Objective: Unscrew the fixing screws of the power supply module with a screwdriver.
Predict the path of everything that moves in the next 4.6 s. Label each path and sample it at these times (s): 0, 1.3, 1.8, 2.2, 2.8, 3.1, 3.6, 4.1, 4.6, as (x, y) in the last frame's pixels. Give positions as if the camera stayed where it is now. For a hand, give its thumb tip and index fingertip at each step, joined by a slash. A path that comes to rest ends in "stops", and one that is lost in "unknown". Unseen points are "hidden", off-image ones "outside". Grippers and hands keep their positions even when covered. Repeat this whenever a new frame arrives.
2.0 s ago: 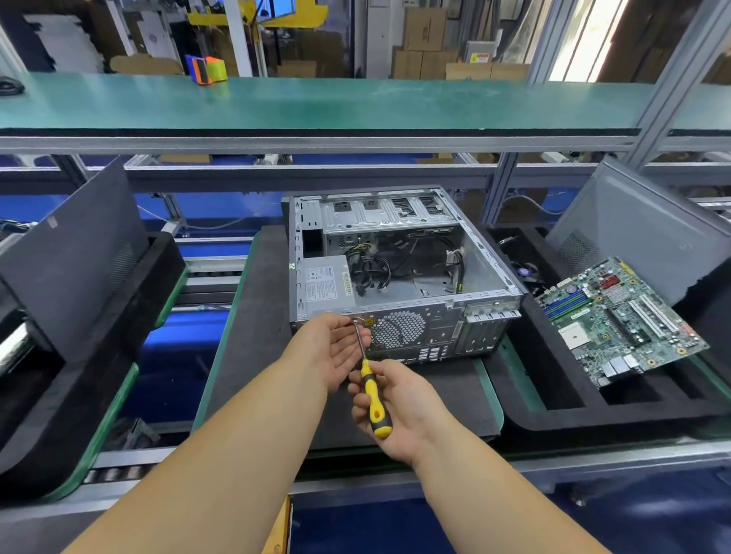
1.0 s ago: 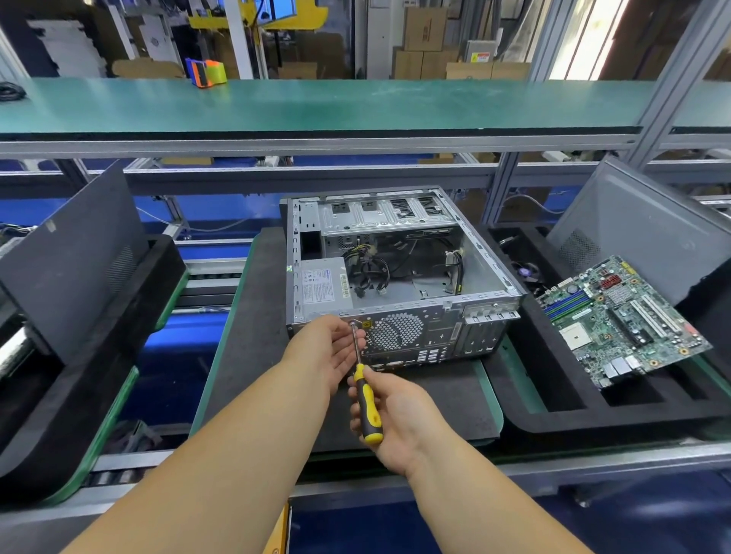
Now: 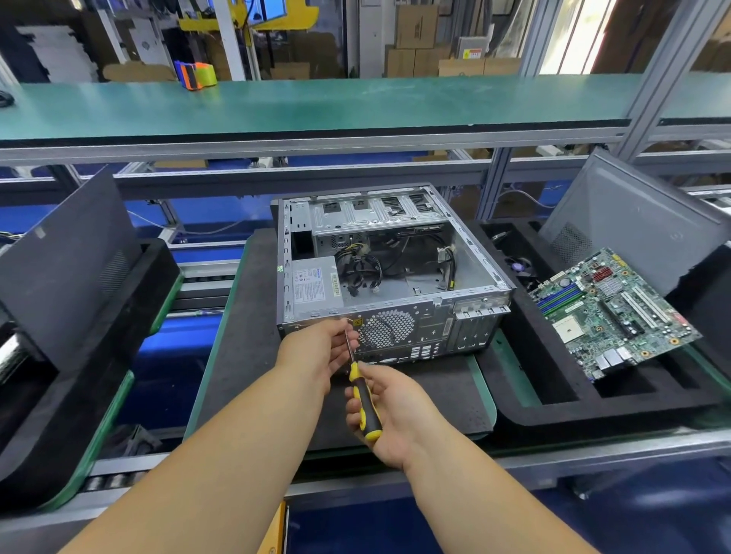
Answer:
yellow and black screwdriver: (359, 385) (358, 387) (365, 392) (467, 352) (558, 348) (562, 342) (514, 329) (416, 286) (398, 298)
left hand: (346, 323)/(352, 326) (346, 326)/(353, 328) (345, 324)/(353, 327) (418, 326)/(428, 334) (513, 345)/(526, 359) (514, 341)/(518, 347) (482, 307)/(497, 301) (320, 307)/(315, 284) (327, 334)/(298, 284)
right hand: (350, 368)/(342, 382) (340, 375)/(343, 378) (350, 381)/(353, 381) (432, 349)/(439, 347) (523, 347)/(528, 348) (535, 343)/(534, 336) (505, 329)/(501, 325) (404, 302)/(400, 298) (384, 309)/(399, 310)

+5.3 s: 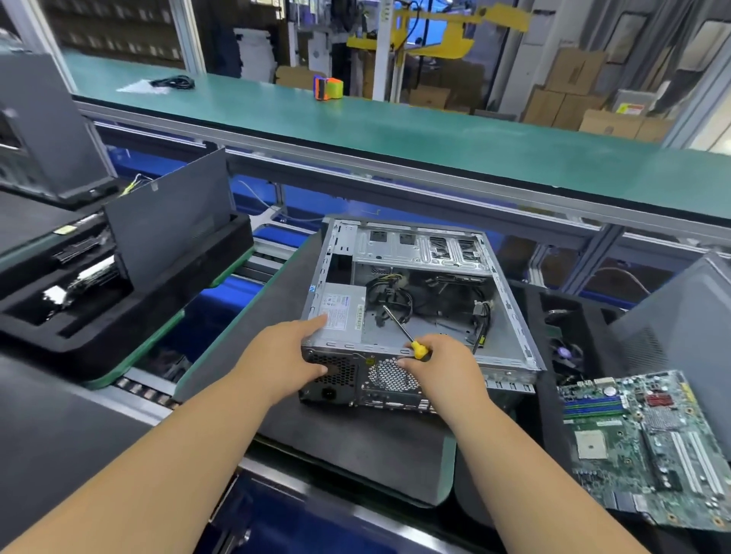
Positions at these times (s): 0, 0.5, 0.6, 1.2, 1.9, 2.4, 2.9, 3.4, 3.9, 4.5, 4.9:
yellow and black screwdriver: (417, 347) (405, 350) (400, 345) (313, 382) (308, 405) (298, 415) (304, 399) (290, 416) (293, 415) stops
open grey computer case: (413, 314) (404, 316) (398, 317) (385, 319) stops
left hand: (326, 365)/(322, 307) (314, 371)/(329, 331) (310, 370)/(328, 332) (301, 362)/(327, 332) (306, 359)/(328, 332) (305, 354)/(328, 331) stops
right hand: (398, 357)/(413, 359) (394, 356)/(398, 350) (385, 358)/(393, 346) (312, 386)/(307, 375) (309, 405)/(301, 405) (303, 397)/(272, 408) (302, 391)/(288, 416) (297, 397)/(264, 416) (299, 401)/(271, 415) stops

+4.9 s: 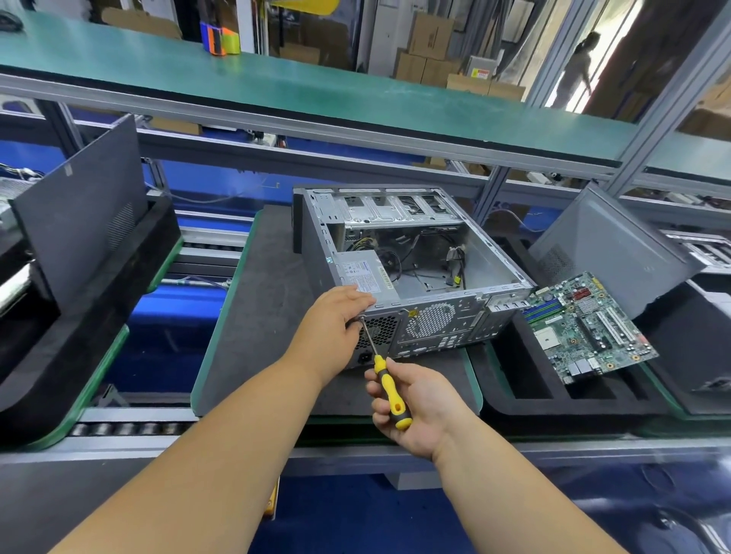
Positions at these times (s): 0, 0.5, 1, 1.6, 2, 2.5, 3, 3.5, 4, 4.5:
left hand: (353, 318)/(371, 294) (351, 320)/(371, 296) (352, 318)/(370, 294) (351, 319)/(370, 294) (350, 322)/(369, 297) (352, 321)/(369, 296) (352, 319)/(370, 293) (354, 320)/(371, 294) (327, 314)/(341, 302) (345, 332)/(374, 332)

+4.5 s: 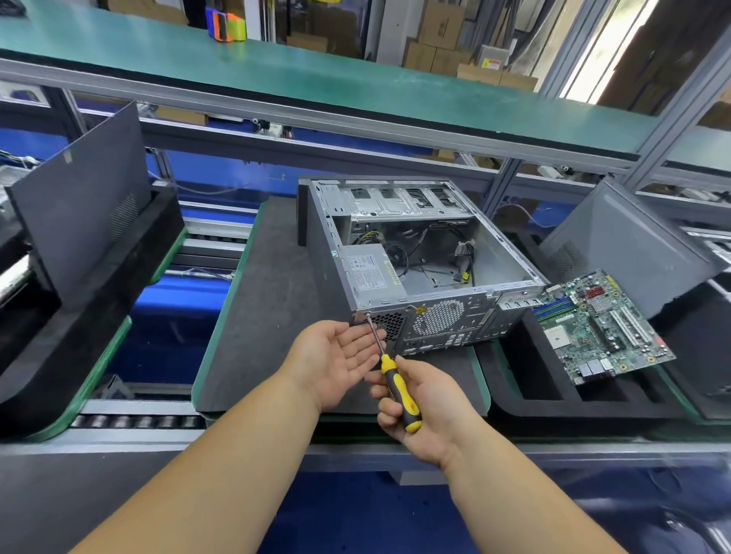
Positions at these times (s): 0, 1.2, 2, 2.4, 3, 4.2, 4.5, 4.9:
left hand: (350, 329)/(380, 330) (340, 308)/(379, 326) (336, 299)/(381, 328) (336, 300)/(380, 328) (337, 300)/(381, 328) (353, 321)/(380, 326) (357, 327)/(378, 324) (363, 324)/(382, 325)
right hand: (390, 357)/(364, 376) (383, 362)/(376, 378) (378, 361)/(379, 375) (386, 360)/(368, 379) (385, 363)/(361, 378) (380, 359)/(373, 377) (388, 366)/(364, 383) (378, 366)/(376, 379)

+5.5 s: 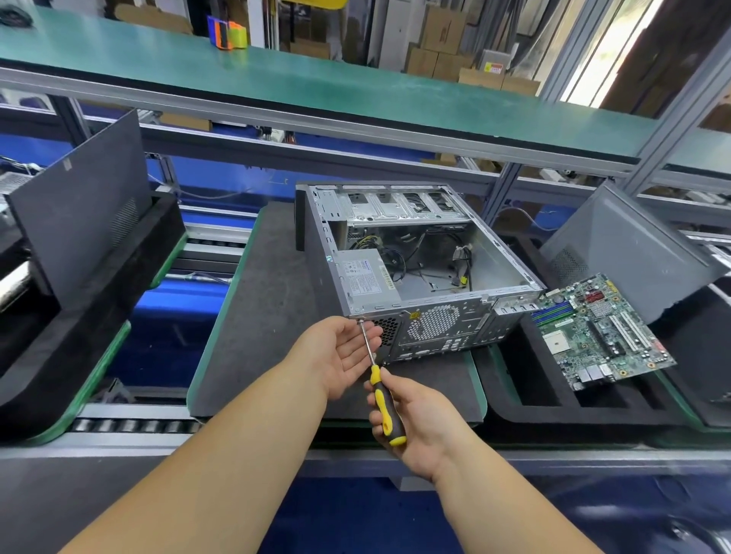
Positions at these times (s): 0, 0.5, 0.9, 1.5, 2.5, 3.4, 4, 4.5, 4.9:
yellow and black screwdriver: (379, 385) (385, 382) (383, 385) (385, 385) (500, 354) (560, 323) (466, 303) (433, 306) (456, 333)
open grey computer case: (410, 273) (410, 273) (410, 273) (410, 273) (410, 273) (410, 273) (419, 274) (417, 277) (427, 291)
left hand: (356, 329)/(376, 330) (359, 328)/(376, 329) (359, 327)/(376, 329) (362, 326)/(376, 327) (465, 355)/(474, 363) (499, 310)/(515, 308) (380, 336)/(361, 287) (336, 360)/(365, 296) (345, 394)/(383, 329)
right hand: (374, 371)/(358, 390) (378, 362)/(365, 379) (373, 368)/(370, 379) (371, 370)/(372, 383) (468, 355)/(467, 353) (545, 325)/(542, 323) (456, 313)/(446, 294) (418, 309)/(425, 296) (442, 335)/(445, 321)

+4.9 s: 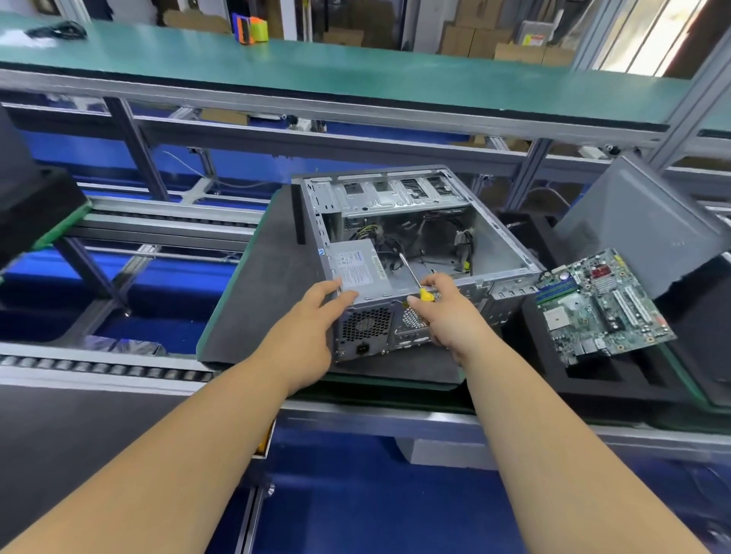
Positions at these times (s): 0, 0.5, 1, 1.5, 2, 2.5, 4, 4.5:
yellow and black screwdriver: (425, 294) (433, 312) (393, 387) (373, 417) (370, 419) (372, 416) (368, 415) (373, 427)
left hand: (316, 342)/(352, 287) (332, 367)/(361, 306) (327, 404)/(339, 386) (345, 400)/(359, 380) (340, 395)/(355, 380) (343, 388)/(360, 377) (364, 383)/(367, 389) (357, 381)/(367, 385)
right hand: (410, 295)/(416, 283) (421, 312)/(429, 291) (394, 387)/(392, 396) (376, 418)/(372, 421) (374, 419)/(369, 421) (378, 416)/(371, 419) (358, 414)/(369, 416) (377, 416)/(356, 436)

